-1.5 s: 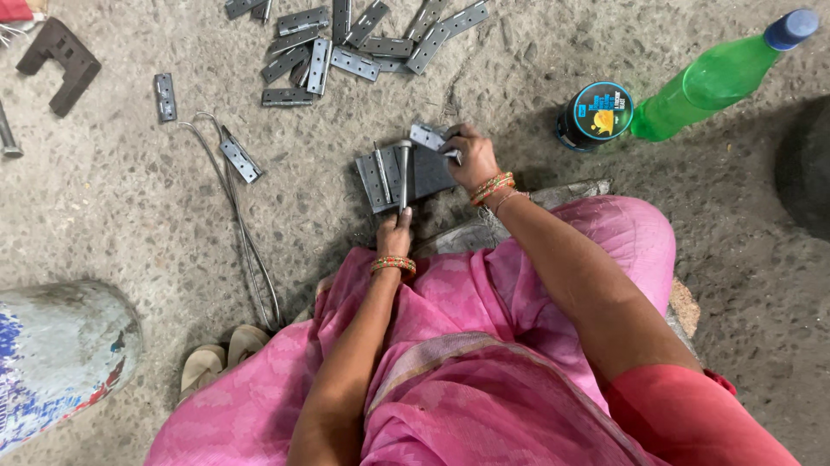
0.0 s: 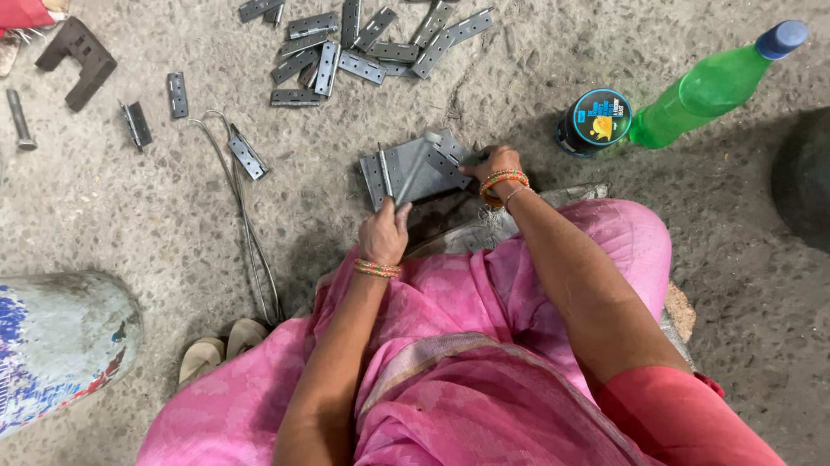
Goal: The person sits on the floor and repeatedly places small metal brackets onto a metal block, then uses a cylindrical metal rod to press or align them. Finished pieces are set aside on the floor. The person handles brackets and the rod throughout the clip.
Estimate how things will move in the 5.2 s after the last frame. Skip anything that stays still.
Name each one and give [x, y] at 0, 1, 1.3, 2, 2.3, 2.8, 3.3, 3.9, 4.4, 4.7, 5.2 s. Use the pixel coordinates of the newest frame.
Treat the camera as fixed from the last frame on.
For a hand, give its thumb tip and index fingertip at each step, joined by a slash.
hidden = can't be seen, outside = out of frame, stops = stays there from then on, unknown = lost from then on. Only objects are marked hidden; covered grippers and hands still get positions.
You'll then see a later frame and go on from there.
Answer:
long steel bolt rod: [414, 172] [425, 180] [364, 171] [326, 196] [330, 196] [337, 195] [337, 193] [335, 186] [413, 131] [404, 152] [406, 150]
steel hinge: [381, 179] [381, 179] [381, 179] [381, 179] [381, 179] [383, 173] [395, 169] [422, 149] [429, 153] stops
left hand: [408, 206]/[396, 207] [419, 207]/[408, 215] [366, 193]/[367, 208] [340, 205]/[339, 218] [344, 206]/[344, 220] [351, 207]/[352, 221] [351, 203]/[353, 219] [341, 194]/[350, 211] [404, 181]/[396, 189] stops
right hand: [455, 169]/[480, 155] [454, 175]/[481, 168] [466, 136]/[476, 138] outside [454, 150]/[459, 115] [409, 196]/[381, 162] [418, 154]/[404, 140] [426, 138]/[430, 125] [429, 149]/[434, 140] stops

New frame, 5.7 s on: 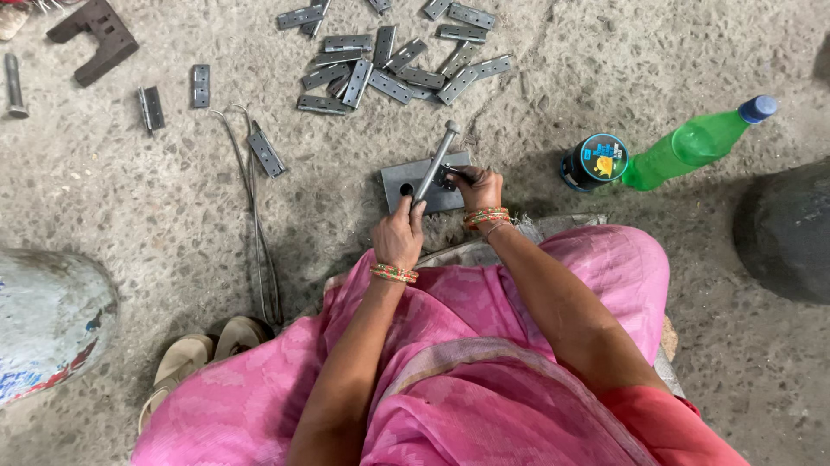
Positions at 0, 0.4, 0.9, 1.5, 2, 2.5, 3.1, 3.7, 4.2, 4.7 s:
long steel bolt rod: [433, 166] [440, 166] [422, 176] [436, 203] [355, 204] [357, 205] [352, 207] [391, 178] stops
steel hinge: [453, 176] [452, 176] [471, 184] [473, 188] [661, 83] hidden hidden hidden hidden hidden
steel hinge: [456, 85] [456, 85] [456, 85] [456, 85] [456, 85] [456, 85] [456, 85] [456, 85] [462, 107] [394, 102]
left hand: [422, 204]/[413, 200] [425, 205]/[417, 205] [412, 208]/[405, 209] [420, 226]/[412, 225] [360, 220]/[350, 233] [359, 220]/[349, 224] [340, 236]/[325, 239] [431, 154]/[427, 132] [448, 132]/[442, 106] [389, 135]/[385, 126]
right hand: [446, 171]/[447, 163] [446, 171]/[448, 163] [480, 171]/[490, 179] [486, 170]/[500, 183] [710, 80]/[704, 89] outside [484, 155]/[489, 130] [484, 148]/[486, 138] [487, 146]/[489, 136] [466, 155]/[465, 151]

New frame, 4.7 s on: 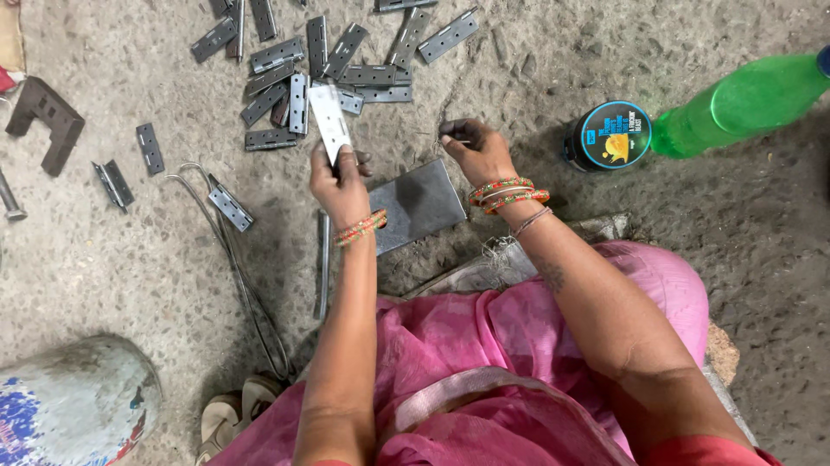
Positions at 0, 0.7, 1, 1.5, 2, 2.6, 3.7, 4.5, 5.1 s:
long steel bolt rod: [323, 263] [323, 263] [323, 263] [323, 263] [325, 231] [314, 235] [438, 162] [389, 205] [410, 201]
steel hinge: [329, 123] [436, 175] [432, 162] [435, 172] [461, 148] [453, 171] [441, 184] [439, 151] [428, 175]
left hand: [346, 149]/[340, 138] [439, 197]/[428, 186] [431, 178]/[427, 164] [444, 192]/[424, 166] [330, 238]/[319, 234] [315, 250]/[305, 255] [413, 192]/[408, 171] [393, 219]/[380, 210] [415, 215]/[410, 217]
right hand: [446, 140]/[446, 133] [428, 166]/[441, 164] [434, 146]/[433, 142] [436, 154]/[441, 145] [452, 158]/[472, 140] [451, 166]/[459, 150] [445, 172]/[448, 164] [436, 174]/[449, 147] [435, 184]/[444, 168]

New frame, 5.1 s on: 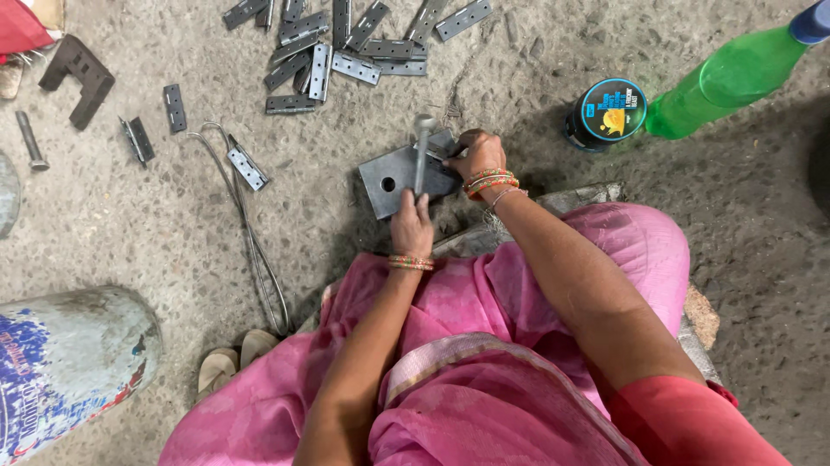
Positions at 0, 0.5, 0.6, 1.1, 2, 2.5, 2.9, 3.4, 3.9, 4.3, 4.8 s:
long steel bolt rod: [421, 160] [399, 141] [381, 143] [413, 174] [389, 153] [411, 166] [423, 192] [426, 185] [401, 188] [395, 191] [387, 143]
steel hinge: [438, 150] [438, 155] [441, 154] [447, 155] [449, 153] [448, 151] [449, 148] [449, 148] [443, 131] [433, 137] [443, 143]
left hand: [423, 189]/[417, 193] [399, 185]/[396, 184] [385, 190]/[388, 188] [405, 201]/[399, 203] [396, 196]/[385, 185] [404, 204]/[396, 193] [415, 216]/[407, 205] [416, 208]/[408, 198] [409, 203]/[403, 206] [405, 198]/[399, 199] [398, 191]/[389, 175]
right hand: [443, 164]/[453, 150] [450, 164]/[462, 144] [452, 162]/[461, 143] [457, 162]/[466, 143] [461, 162]/[472, 142] [463, 159]/[475, 142] [464, 155]/[470, 140] [465, 156]/[473, 138] [451, 127]/[447, 113] [432, 140]/[423, 120] [431, 143]/[430, 123]

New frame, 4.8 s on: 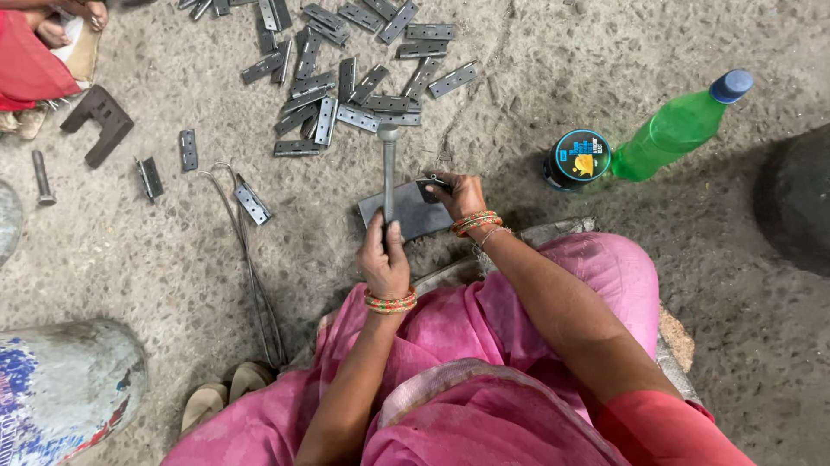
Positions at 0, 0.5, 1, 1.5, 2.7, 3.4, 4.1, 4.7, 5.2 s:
long steel bolt rod: [388, 180] [414, 191] [399, 201] [343, 236] [350, 239] [343, 229] hidden hidden [359, 209]
steel hinge: [434, 186] [437, 190] [428, 188] [438, 190] outside hidden hidden hidden hidden
steel hinge: [385, 104] [385, 104] [385, 104] [385, 104] [385, 104] [385, 104] [388, 112] [389, 128] [392, 173]
left hand: [394, 227]/[386, 213] [409, 232]/[400, 219] [381, 228]/[374, 219] [341, 243]/[334, 240] [349, 244]/[342, 239] [355, 252]/[347, 243] [389, 129]/[391, 104] [406, 129]/[405, 126] [404, 168]/[397, 163]
right hand: [424, 186]/[423, 169] [430, 193]/[429, 179] [424, 191]/[427, 175] [441, 190]/[438, 182] outside [474, 158]/[476, 149] [462, 166]/[464, 159] [453, 173]/[455, 166] [458, 171]/[462, 163]

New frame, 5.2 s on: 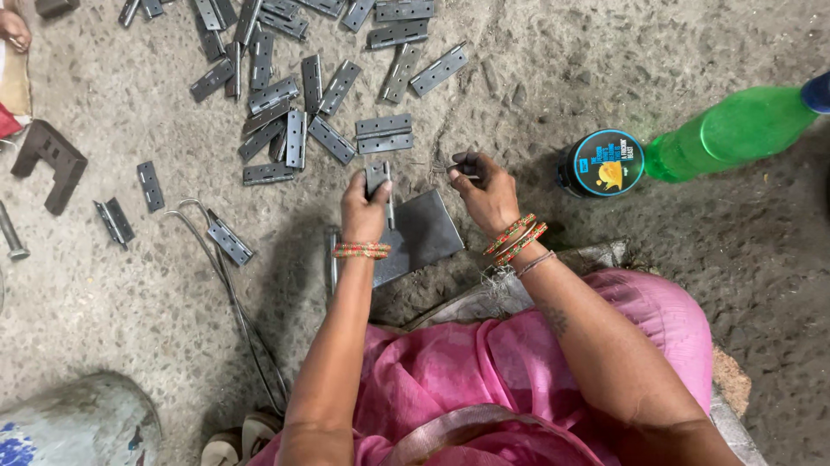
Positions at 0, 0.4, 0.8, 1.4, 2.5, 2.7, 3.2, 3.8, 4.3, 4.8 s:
steel hinge: [379, 185] [365, 229] [416, 210] [439, 204] [452, 209] [462, 198] [468, 189] [465, 198] [473, 192] [473, 188]
steel hinge: [384, 133] [384, 133] [384, 133] [384, 133] [385, 134] [396, 137] [397, 136] [469, 164] [482, 157] [484, 154]
steel hinge: [399, 73] [399, 73] [399, 73] [399, 73] [399, 73] [399, 73] [399, 73] [399, 73] [392, 118] [357, 118]
left hand: [391, 177]/[383, 171] [401, 212]/[390, 198] [409, 226]/[398, 212] [428, 217]/[429, 211] [393, 154]/[385, 128] [393, 147]/[389, 125] [392, 144]/[389, 144] [405, 95]/[394, 75] [386, 115]/[382, 121] [353, 147]/[361, 142]
right hand: [454, 173]/[458, 162] [452, 177]/[454, 165] [436, 202]/[449, 188] [438, 205]/[446, 201] [443, 201]/[448, 192] [453, 191]/[462, 181] [460, 175]/[477, 172] [468, 168]/[472, 157] [474, 156]/[478, 156] [479, 150]/[482, 146]

